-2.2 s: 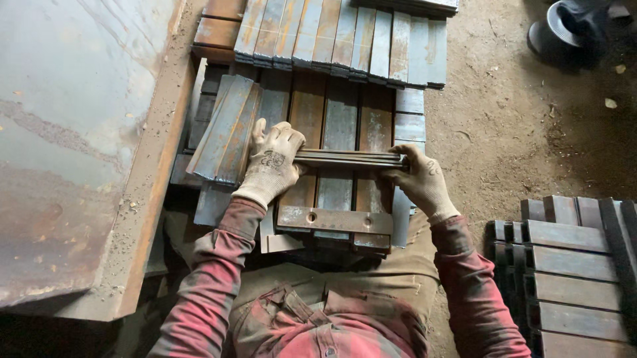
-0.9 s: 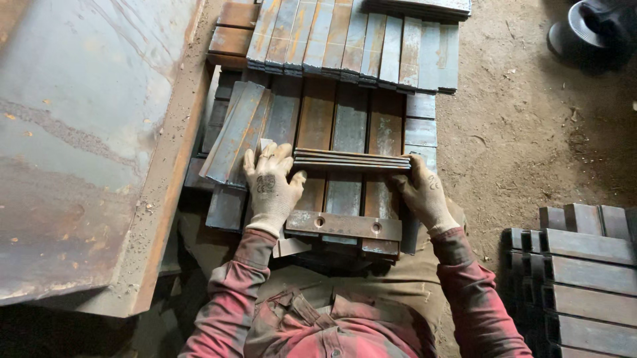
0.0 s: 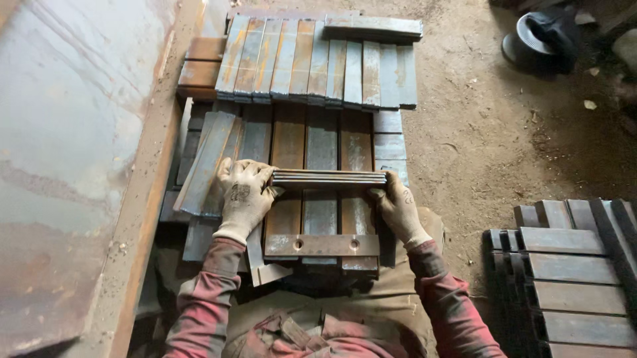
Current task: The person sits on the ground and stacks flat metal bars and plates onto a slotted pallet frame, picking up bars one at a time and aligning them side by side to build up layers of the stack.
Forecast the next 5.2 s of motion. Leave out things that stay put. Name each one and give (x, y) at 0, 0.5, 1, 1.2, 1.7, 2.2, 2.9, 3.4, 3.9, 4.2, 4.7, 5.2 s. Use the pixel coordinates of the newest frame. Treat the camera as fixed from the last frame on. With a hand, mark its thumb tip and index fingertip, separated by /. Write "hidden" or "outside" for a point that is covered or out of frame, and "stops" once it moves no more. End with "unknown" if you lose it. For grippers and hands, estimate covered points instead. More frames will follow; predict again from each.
bundle of flat steel bars: (328, 179) (377, 63) (373, 39) stops
blue steel bar with small rust patch: hidden hidden hidden hidden hidden hidden (215, 136) (207, 133) (341, 192) (334, 205) stops
gray-blue steel bar: hidden hidden hidden hidden hidden hidden (217, 138) (212, 134) (344, 188) (341, 190) (334, 168) (328, 169)
left hand: (277, 185)/(276, 170) (338, 66)/(328, 47) (340, 30)/(326, 32) (339, 26)/(320, 22) (337, 46)/(322, 28) (331, 17)/(322, 0) (230, 143)/(193, 145) (212, 143)/(191, 141) (332, 202)/(336, 183) (336, 189)/(335, 186) (312, 159)/(315, 151) (283, 213)/(284, 190)
right hand: (372, 186)/(374, 173) (419, 67)/(423, 58) (405, 33)/(411, 51) (405, 30)/(411, 45) (405, 30)/(413, 48) (436, 207)/(429, 204) (414, 261)/(410, 259) (411, 272)/(407, 269) (414, 276)/(408, 272) (411, 279)/(405, 274) (414, 279)/(408, 274) (386, 207)/(381, 199)

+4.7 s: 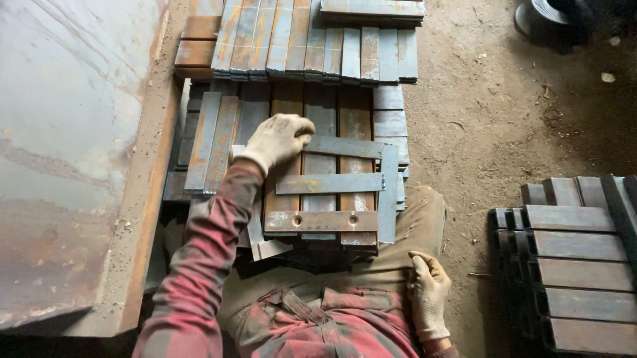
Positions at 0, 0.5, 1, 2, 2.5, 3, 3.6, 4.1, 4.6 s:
blue steel bar with small rust patch: (329, 184) (331, 184) (346, 167) (329, 190) (327, 198) (324, 201) (321, 202) (328, 204) (328, 204)
gray-blue steel bar: (333, 145) (328, 146) (328, 146) (328, 146) (328, 146) (328, 146) (328, 146) (330, 142) (314, 146)
left hand: (312, 137)/(315, 129) (284, 192)/(285, 169) (349, 172)/(348, 161) (274, 201)/(280, 186) (282, 204)/(279, 188) (288, 241)/(279, 189) (293, 218)/(276, 180) (367, 145)/(364, 129) (293, 135)/(289, 131)
right hand: (417, 258)/(411, 253) (389, 185)/(383, 177) (384, 170)/(381, 156) (388, 204)/(386, 199) (388, 210)/(383, 200) (387, 219)/(382, 207) (390, 204)/(385, 192) (385, 138)/(386, 126) (382, 171)/(377, 165)

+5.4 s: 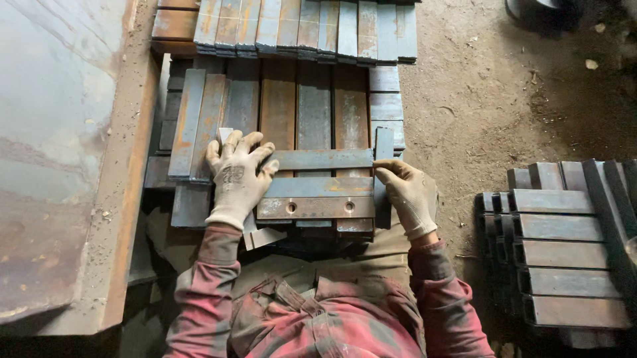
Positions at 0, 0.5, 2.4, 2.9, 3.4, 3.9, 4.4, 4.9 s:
blue steel bar with orange streak: hidden hidden hidden (328, 167) (318, 139) (317, 145) stops
left hand: (276, 162)/(273, 149) (275, 181)/(274, 160) unknown
right hand: (379, 171)/(375, 166) (379, 183)/(374, 179) (382, 219)/(379, 209) (391, 178)/(382, 181) (366, 139)/(367, 136) (382, 148)/(377, 148) (376, 153)/(372, 150) (376, 155)/(372, 151)

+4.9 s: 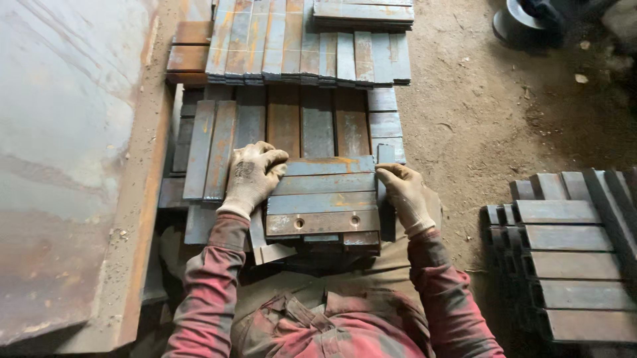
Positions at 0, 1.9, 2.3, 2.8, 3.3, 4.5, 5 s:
left hand: (285, 164)/(286, 156) (369, 98)/(365, 106) (442, 143)/(426, 140) (347, 134)/(339, 126) (326, 137)/(324, 129) (359, 136)/(357, 130) (268, 166)/(259, 161)
right hand: (379, 171)/(375, 168) (379, 268)/(377, 262) (375, 265)/(372, 257) (382, 257)/(379, 254) (381, 255)/(378, 252) (381, 252)/(380, 250) (395, 185)/(391, 180)

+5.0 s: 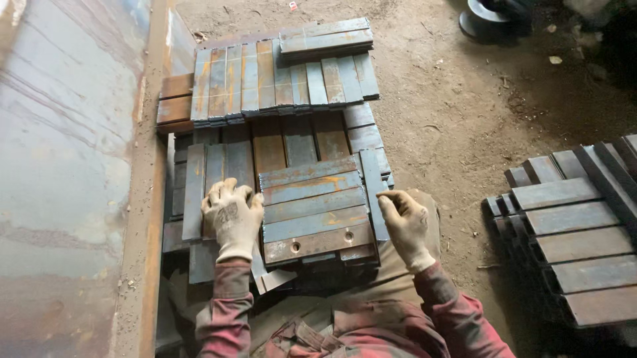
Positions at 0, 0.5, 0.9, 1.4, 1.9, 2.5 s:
blue steel bar with rusty edge: (194, 189) (194, 189) (194, 189) (193, 180) (178, 183) (208, 130)
left hand: (260, 198)/(251, 195) (258, 198)/(260, 187) (255, 201)/(260, 187) (200, 190)/(183, 196) (177, 190)/(175, 189) (209, 131)/(209, 126)
right hand: (382, 197)/(378, 193) (359, 171)/(355, 165) (356, 171)/(353, 166) (408, 241)/(407, 231) (404, 250)/(403, 241) (403, 250)/(403, 241)

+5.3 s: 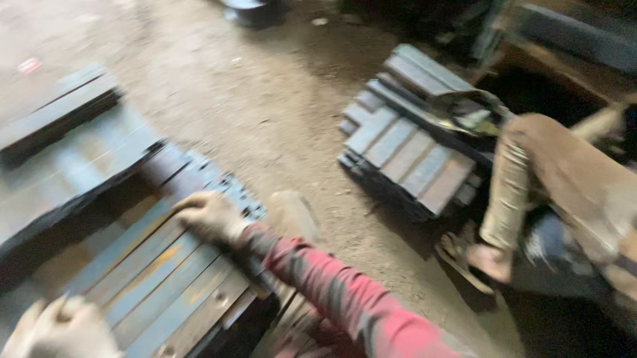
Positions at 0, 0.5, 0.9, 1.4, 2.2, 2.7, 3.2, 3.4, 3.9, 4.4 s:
blue steel bar with rusty edge: (119, 249) (105, 253) (105, 255) (103, 256) (103, 256) (100, 253) (91, 247) stops
right hand: (172, 217)/(167, 210) (168, 213)/(164, 208) (172, 207)/(169, 205) (323, 253)/(318, 251) (213, 231)/(209, 219) (144, 218)/(144, 211) (139, 213)/(139, 210) (148, 213)/(151, 212) stops

